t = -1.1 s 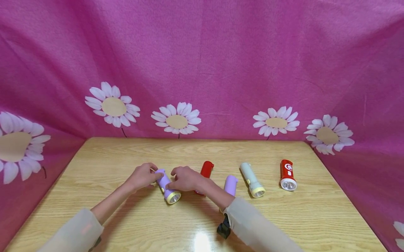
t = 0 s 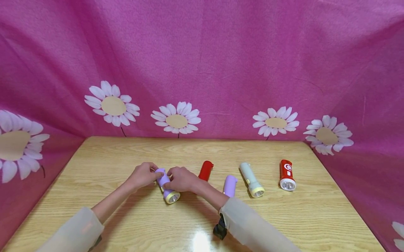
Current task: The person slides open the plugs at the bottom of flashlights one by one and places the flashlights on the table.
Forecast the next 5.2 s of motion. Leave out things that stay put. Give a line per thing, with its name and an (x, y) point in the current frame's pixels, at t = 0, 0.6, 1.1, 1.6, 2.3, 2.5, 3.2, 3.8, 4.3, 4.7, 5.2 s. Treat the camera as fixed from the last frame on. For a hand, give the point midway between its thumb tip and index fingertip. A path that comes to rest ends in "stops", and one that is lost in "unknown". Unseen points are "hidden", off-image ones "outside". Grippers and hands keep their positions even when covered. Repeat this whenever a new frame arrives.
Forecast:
purple flashlight with yellow rim: (167, 186) (166, 186) (166, 185) (167, 185) (168, 183) (168, 182) (168, 181) (169, 179) (168, 177) (169, 176) (171, 175)
left hand: (166, 171) (166, 170) (167, 168) (167, 168) (168, 165) (168, 164) (167, 164) (169, 164) (168, 162) stops
right hand: (171, 180) (170, 181) (169, 180) (170, 179) (171, 176) (171, 175) (171, 173) (172, 172) (171, 170) (171, 167) (173, 166)

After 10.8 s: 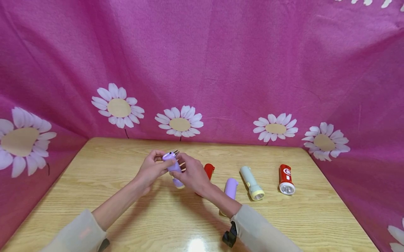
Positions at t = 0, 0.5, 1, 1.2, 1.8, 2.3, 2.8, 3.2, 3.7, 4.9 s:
purple flashlight with yellow rim: (174, 170) (175, 171) (174, 173) (174, 174) (175, 175) (174, 175) (174, 176) (173, 176) (171, 176) (170, 180)
left hand: (174, 157) (175, 156) (176, 157) (177, 157) (176, 159) (176, 163) (177, 163) (176, 162) (174, 162) (174, 167)
right hand: (176, 165) (176, 165) (176, 166) (176, 167) (177, 168) (177, 167) (177, 168) (177, 168) (176, 169) (174, 173)

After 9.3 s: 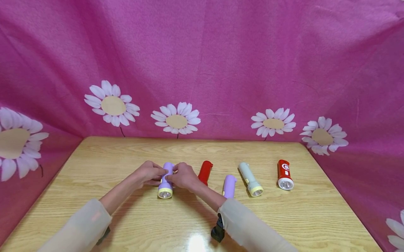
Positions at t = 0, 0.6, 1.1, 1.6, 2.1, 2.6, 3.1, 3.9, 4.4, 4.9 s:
right hand: (173, 173) (173, 173) (173, 173) (176, 169) (184, 164) (191, 161) (198, 163) (210, 168) (212, 172) (210, 173)

